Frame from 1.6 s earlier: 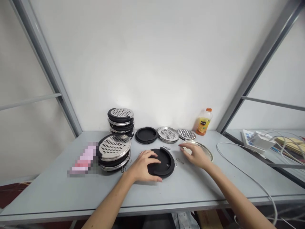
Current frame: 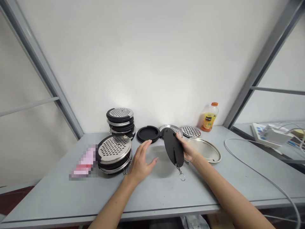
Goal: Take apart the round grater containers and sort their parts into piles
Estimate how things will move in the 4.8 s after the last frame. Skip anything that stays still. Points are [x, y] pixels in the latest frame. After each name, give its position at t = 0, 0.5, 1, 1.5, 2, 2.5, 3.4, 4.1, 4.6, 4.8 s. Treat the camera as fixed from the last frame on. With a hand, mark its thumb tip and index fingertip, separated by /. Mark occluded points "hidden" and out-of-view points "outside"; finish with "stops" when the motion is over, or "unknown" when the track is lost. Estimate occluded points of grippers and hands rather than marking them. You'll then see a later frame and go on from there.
flat black round lid: [173, 148] [170, 163] [169, 155] [154, 150] [157, 159] [152, 159] [153, 161] [160, 169] stops
metal wire clip with hook: [181, 174] [190, 184] [193, 160] hidden hidden hidden [163, 149] [161, 150] [160, 150] hidden
left hand: [155, 158]/[151, 142] [156, 159]/[157, 144] [153, 156]/[155, 149] [150, 157]/[151, 155] [159, 176]/[161, 156] [156, 161]/[154, 151] [157, 157]/[156, 151] stops
right hand: [175, 133]/[167, 140] [167, 144]/[159, 143] [170, 136]/[163, 140] [170, 140]/[166, 139] [171, 152]/[161, 146] [168, 152]/[158, 146] [166, 150]/[161, 149] [165, 150]/[163, 153] stops

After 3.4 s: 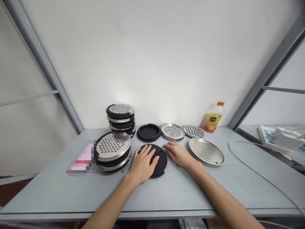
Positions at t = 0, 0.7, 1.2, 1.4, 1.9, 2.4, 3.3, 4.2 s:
flat black round lid: [152, 160] [160, 169] stops
right hand: [167, 149]/[162, 148] [165, 149]/[163, 152] [165, 149]/[163, 152] [165, 150]/[163, 152] [167, 152]/[164, 154] [167, 153]/[164, 154] [164, 152]/[161, 153] [161, 148]/[162, 151]

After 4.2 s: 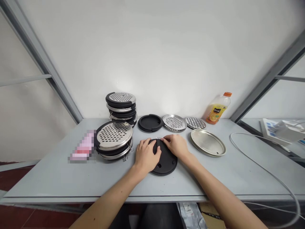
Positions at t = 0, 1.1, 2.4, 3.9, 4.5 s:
left hand: [158, 147]/[157, 142] [158, 141]/[155, 133] [151, 140]/[153, 132] [153, 141]/[154, 134] [154, 141]/[154, 134]
right hand: [163, 138]/[164, 141] [162, 141]/[161, 135] [161, 140]/[156, 132] [159, 140]/[155, 138] [162, 140]/[156, 137]

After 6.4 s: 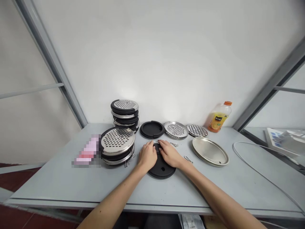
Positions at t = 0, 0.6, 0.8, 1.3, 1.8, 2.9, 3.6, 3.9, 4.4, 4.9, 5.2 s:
metal wire clip with hook: [156, 142] hidden hidden hidden hidden [156, 144] [157, 143] [157, 143] [157, 144] [171, 133] [177, 135]
right hand: [161, 148]/[157, 143] [161, 149]/[156, 142] [161, 149]/[156, 143] [162, 150]/[156, 141] [161, 149]/[156, 141] [161, 146]/[157, 143] [163, 146]/[157, 142] [161, 147]/[155, 144] [160, 142]/[157, 144] [174, 132]/[173, 132] [179, 132]/[177, 132]

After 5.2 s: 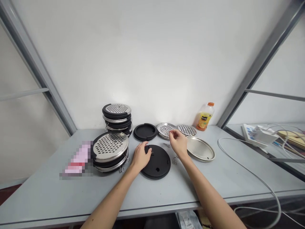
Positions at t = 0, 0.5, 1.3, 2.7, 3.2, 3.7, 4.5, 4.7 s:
flat black round lid: [155, 162] [155, 162] [155, 162] [157, 157] [158, 146] [157, 142] [167, 110] [169, 114]
metal wire clip with hook: [168, 136] [166, 145] stops
left hand: [149, 148]/[149, 143] [150, 149]/[149, 143] [150, 148]/[150, 143] [151, 145]/[151, 137] [151, 143]/[146, 134] [148, 139]/[145, 134] [155, 149]/[156, 142] [157, 154]/[159, 146]
right hand: [171, 133]/[169, 134] [167, 133]/[166, 127] [163, 138]/[161, 128] [160, 136]/[155, 137] [164, 133]/[161, 132] [171, 127]/[162, 128] [173, 118]/[171, 115] [172, 119]/[170, 116]

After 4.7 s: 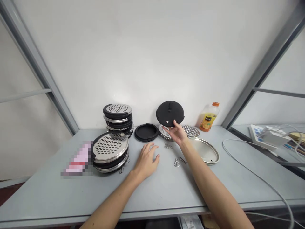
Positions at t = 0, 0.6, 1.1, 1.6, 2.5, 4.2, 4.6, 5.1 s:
flat black round lid: [170, 114] [162, 119] [165, 118] [163, 121] [165, 125] hidden [159, 127] [158, 136]
black round rimmed tray: [146, 132] [147, 132] [150, 138] [145, 140] [155, 144] [152, 141] [150, 141] [149, 141]
left hand: [157, 155]/[160, 147] [152, 146]/[147, 135] [146, 149]/[149, 141] [154, 150]/[154, 142] [155, 153]/[155, 144] [150, 150]/[150, 145] [146, 151]/[147, 142] [147, 150]/[142, 137]
right hand: [173, 119]/[171, 116] [168, 127]/[166, 120] [170, 126]/[170, 119] [170, 128]/[168, 122] [174, 130]/[171, 126] unknown

